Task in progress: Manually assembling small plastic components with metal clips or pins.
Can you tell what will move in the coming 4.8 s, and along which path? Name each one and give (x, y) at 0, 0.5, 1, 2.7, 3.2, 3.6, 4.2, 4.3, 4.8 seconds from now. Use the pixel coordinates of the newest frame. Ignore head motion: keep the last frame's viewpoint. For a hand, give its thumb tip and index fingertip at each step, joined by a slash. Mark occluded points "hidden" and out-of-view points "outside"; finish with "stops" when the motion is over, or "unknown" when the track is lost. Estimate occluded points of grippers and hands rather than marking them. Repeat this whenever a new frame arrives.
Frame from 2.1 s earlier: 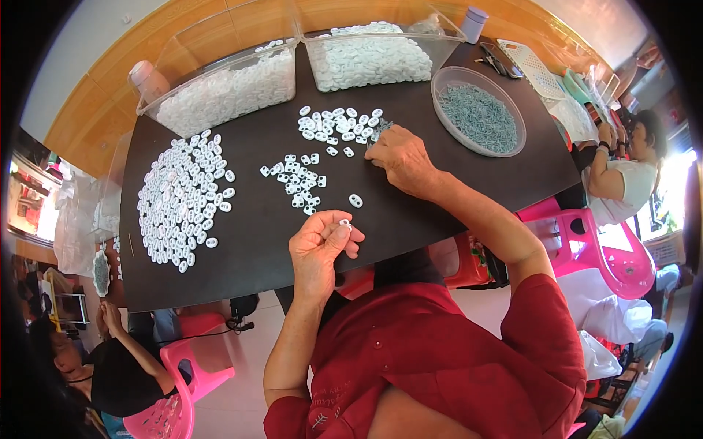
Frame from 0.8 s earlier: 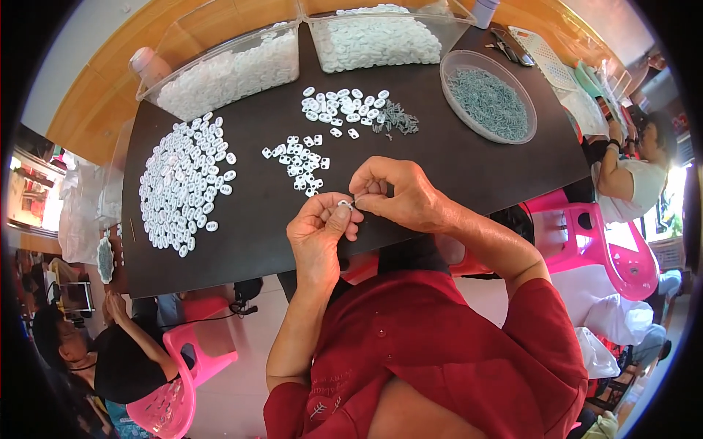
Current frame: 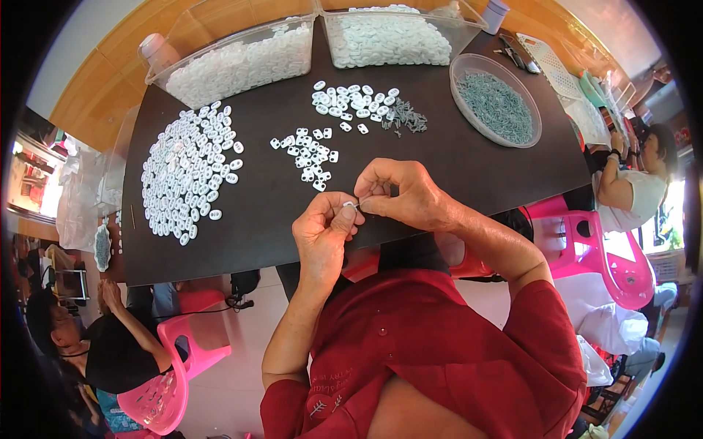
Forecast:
white rectangular two-hole plastic piece: (349, 205) (350, 207) (345, 200) (333, 202) (333, 195) (339, 192) (334, 196) (335, 198) (335, 203)
white oval plastic shell: hidden hidden hidden (365, 177) (353, 180) (349, 185) (349, 189) stops
small grey pin: (358, 204) (356, 206) (351, 200) (341, 198) (340, 191) hidden hidden hidden hidden
left hand: (352, 204)/(355, 202) (353, 207)/(357, 208) (348, 200)/(352, 197) (333, 202)/(337, 196) (334, 195)/(333, 182) (340, 192)/(343, 179) (336, 196)/(339, 185) (336, 200)/(340, 188) (337, 204)/(340, 192)
right hand: (366, 204)/(366, 194) (361, 207)/(360, 197) (356, 193)/(355, 185) (368, 181)/(367, 175) (364, 182)/(359, 184) (362, 183)/(356, 189) (356, 191)/(351, 186) stops

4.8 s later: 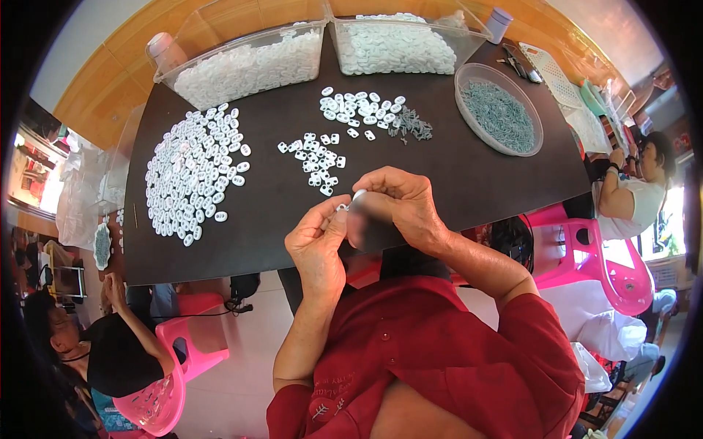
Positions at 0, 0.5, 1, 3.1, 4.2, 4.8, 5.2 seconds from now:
white oval plastic shell: (358, 196) (353, 200) (358, 191) (342, 205) stops
right hand: (365, 196)/(359, 188) (361, 199)/(356, 193) (368, 191)/(364, 185) (354, 205)/(349, 200) (353, 213)/(343, 194) (354, 218)/(350, 199) (354, 218)/(350, 200)

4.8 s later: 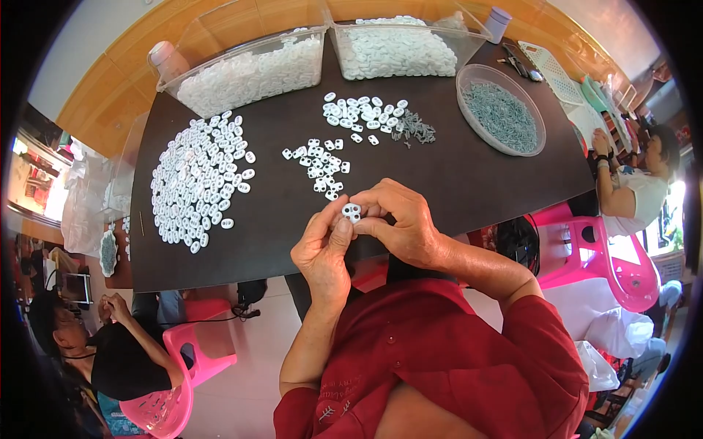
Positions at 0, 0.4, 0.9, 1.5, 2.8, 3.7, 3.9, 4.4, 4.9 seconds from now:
white rectangular two-hole plastic piece: (350, 211) (350, 213) (345, 214) (343, 222) (335, 225) (336, 216) (345, 216) hidden hidden
white oval plastic shell: (351, 213) (351, 214) (345, 215) (343, 223) (336, 228) (336, 217) (345, 217) hidden hidden
left hand: (347, 218)/(344, 200) (346, 222)/(343, 203) (336, 224)/(335, 205) (337, 227)/(335, 210) (326, 238)/(325, 216) (327, 226)/(326, 207) (337, 222)/(326, 200) (351, 209)/(344, 194) (346, 190)/(344, 179)
right hand: (360, 223)/(355, 203) (360, 223)/(356, 205) (353, 227)/(350, 205) (348, 230)/(352, 214) (338, 231)/(341, 213) (344, 221)/(341, 207) (355, 215)/(352, 205) (419, 29)/(418, 25) (379, 131)/(383, 128)

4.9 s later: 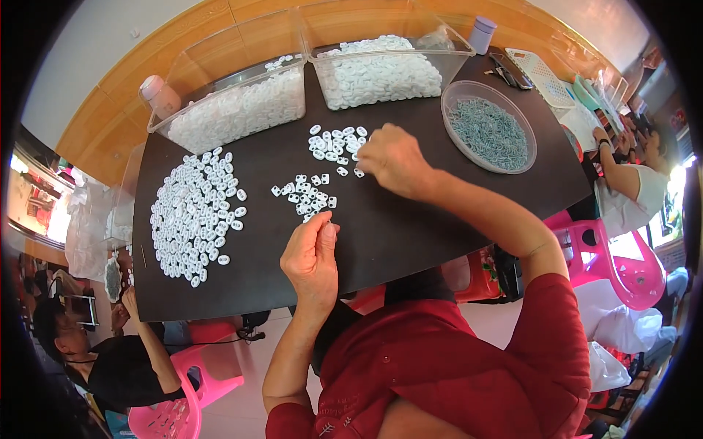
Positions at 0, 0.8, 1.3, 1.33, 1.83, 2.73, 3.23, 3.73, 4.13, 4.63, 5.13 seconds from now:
white rectangular two-hole plastic piece: (359, 172) (345, 211) (347, 227) (348, 227) (354, 231) (356, 234) (356, 235) (357, 233) (355, 233) (352, 233) (349, 234)
small grey pin: hidden hidden hidden hidden hidden hidden hidden (373, 179) (362, 202) (360, 215) (359, 229)
left hand: (332, 226)/(330, 215) (344, 215)/(344, 206) (347, 225)/(348, 223) (348, 226)/(349, 223) (354, 232)/(356, 228) (356, 234)/(356, 231) (356, 235)/(357, 232) (358, 235)/(358, 231) (355, 235)/(356, 231) (352, 235)/(354, 231) (348, 235)/(349, 229)
right hand: (364, 162)/(368, 159) (356, 205)/(355, 210) (383, 192)/(382, 190) (389, 183)/(388, 180) (385, 164)/(381, 164) (389, 177)/(393, 175) (383, 172)/(387, 171) (381, 172)/(379, 165) (382, 179)/(383, 174) (364, 207)/(368, 206) (370, 228)/(366, 221)

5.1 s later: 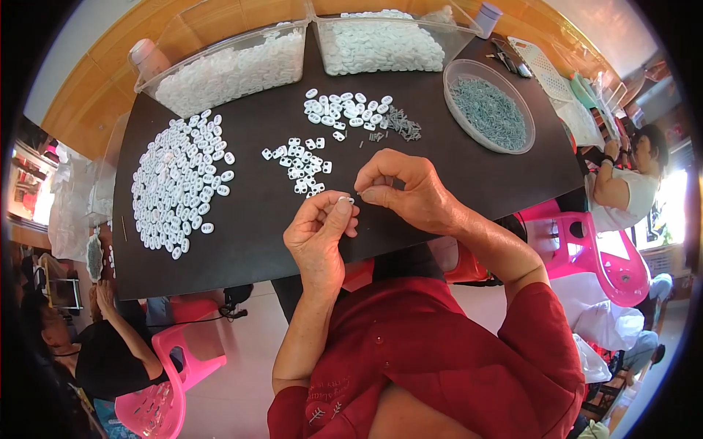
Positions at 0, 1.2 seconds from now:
white rectangular two-hole plastic piece: (346, 200) (341, 216)
small grey pin: (357, 195) (346, 214)
left hand: (345, 201)/(345, 195) (347, 220)/(345, 216)
right hand: (368, 195)/(365, 187) (352, 214)/(349, 203)

